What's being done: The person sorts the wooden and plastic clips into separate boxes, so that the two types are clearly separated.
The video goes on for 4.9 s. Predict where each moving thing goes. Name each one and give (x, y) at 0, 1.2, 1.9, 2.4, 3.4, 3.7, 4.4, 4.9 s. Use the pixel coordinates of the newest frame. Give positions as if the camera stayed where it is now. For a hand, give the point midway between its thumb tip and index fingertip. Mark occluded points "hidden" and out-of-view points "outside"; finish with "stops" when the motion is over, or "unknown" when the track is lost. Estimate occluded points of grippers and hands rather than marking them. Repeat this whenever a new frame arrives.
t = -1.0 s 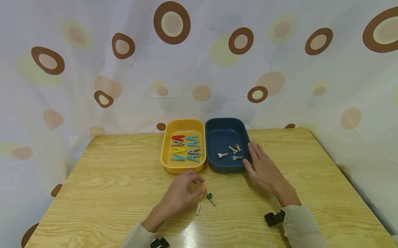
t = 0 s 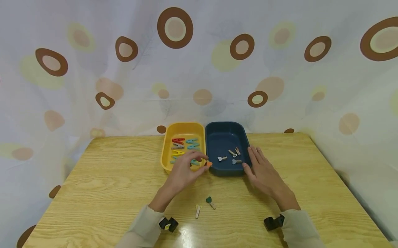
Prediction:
wooden clip with orange heart: (208, 163) (225, 145) (232, 142) (232, 142) (231, 146) stops
left hand: (213, 162) (229, 144) (236, 141) (236, 140) (236, 140) (234, 141) (231, 149) (226, 158)

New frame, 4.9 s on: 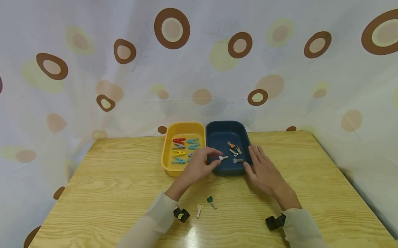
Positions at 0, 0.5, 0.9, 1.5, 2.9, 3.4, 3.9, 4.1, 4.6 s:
wooden clip with yellow heart: (199, 211) (199, 211) (199, 211) (199, 211) (200, 210) (201, 208) (204, 198) (204, 192) (206, 167)
left hand: (226, 157) (220, 167) (215, 177) (208, 193) (206, 208) (207, 205) (210, 195) (210, 188) (212, 166)

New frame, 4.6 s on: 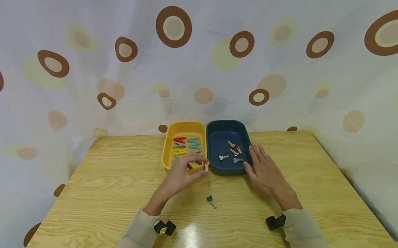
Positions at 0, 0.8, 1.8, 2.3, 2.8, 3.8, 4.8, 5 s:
wooden clip with yellow heart: (206, 166) (213, 139) (221, 136) (222, 137) (220, 144) stops
left hand: (212, 165) (219, 139) (227, 135) (227, 136) (226, 136) (224, 148) (222, 176) (222, 182)

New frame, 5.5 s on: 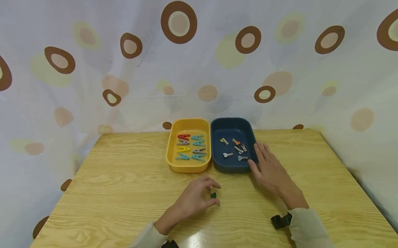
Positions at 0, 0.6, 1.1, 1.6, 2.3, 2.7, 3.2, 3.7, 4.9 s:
wooden clip with green heart: (215, 197) (215, 198) (215, 196) (217, 189) (215, 180) (216, 177) (215, 166) (224, 146) (223, 141)
left hand: (224, 192) (225, 199) (223, 196) (224, 187) (222, 179) (222, 176) (221, 164) (228, 144) (230, 140)

